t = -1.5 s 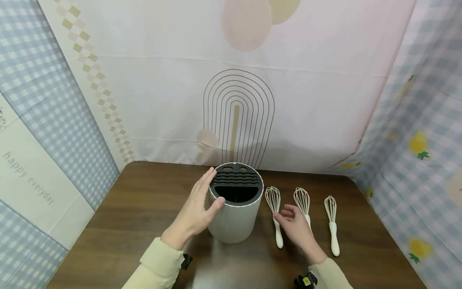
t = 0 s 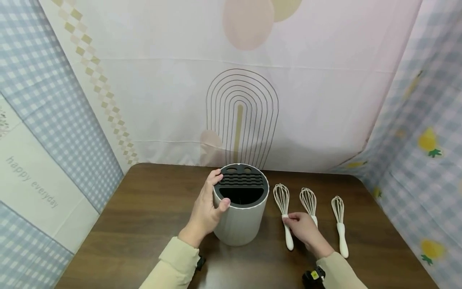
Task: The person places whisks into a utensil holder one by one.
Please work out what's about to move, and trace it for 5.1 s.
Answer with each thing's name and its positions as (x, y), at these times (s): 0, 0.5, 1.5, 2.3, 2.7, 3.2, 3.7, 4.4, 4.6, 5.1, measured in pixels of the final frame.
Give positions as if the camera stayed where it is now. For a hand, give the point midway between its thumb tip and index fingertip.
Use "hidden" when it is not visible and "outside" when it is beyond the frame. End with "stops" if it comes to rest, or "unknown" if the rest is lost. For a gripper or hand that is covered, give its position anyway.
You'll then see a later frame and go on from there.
white whisk: (285, 216) (293, 195) (300, 162) (264, 168) (253, 174) (243, 182) (230, 186) stops
right hand: (286, 217) (294, 195) (296, 166) (265, 170) (255, 175) (244, 184) (255, 189) (295, 196) (303, 199) (308, 202)

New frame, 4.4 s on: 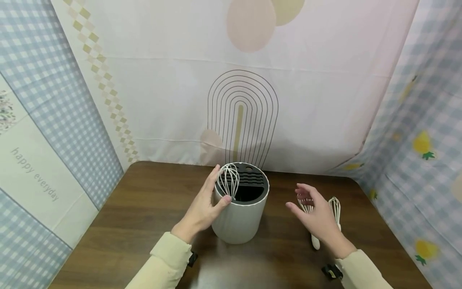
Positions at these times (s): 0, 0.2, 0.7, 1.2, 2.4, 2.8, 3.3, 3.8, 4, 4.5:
white whisk: (310, 218) (310, 218) (310, 218) (308, 216) (309, 217) (307, 213) (303, 196) (304, 183) (302, 179) (312, 170)
right hand: (293, 194) (301, 198) (306, 201) (309, 205) (311, 215) (308, 211) (305, 196) (304, 187) (302, 185) (307, 173)

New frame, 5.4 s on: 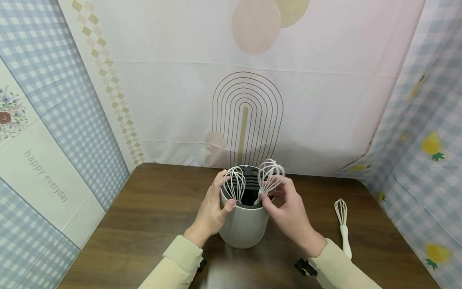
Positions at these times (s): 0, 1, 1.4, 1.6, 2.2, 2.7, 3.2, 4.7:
white whisk: (266, 185) (251, 192) stops
white whisk: (344, 228) (344, 228) (344, 228) (344, 228) (344, 228) (344, 228) (344, 228) (335, 220)
right hand: (268, 188) (262, 191) (269, 191) (277, 191) (304, 203) (331, 208) (345, 217) (339, 220)

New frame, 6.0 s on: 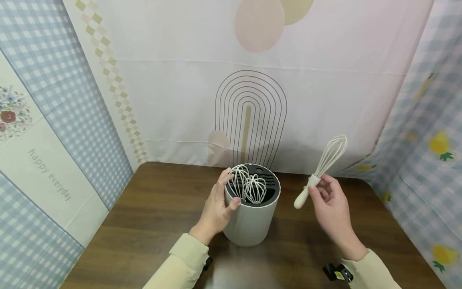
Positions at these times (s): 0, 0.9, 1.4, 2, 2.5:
white whisk: (318, 173) (307, 168) (297, 169) (287, 174) (266, 182)
right hand: (314, 181) (300, 173) (290, 175) (283, 177) (280, 180)

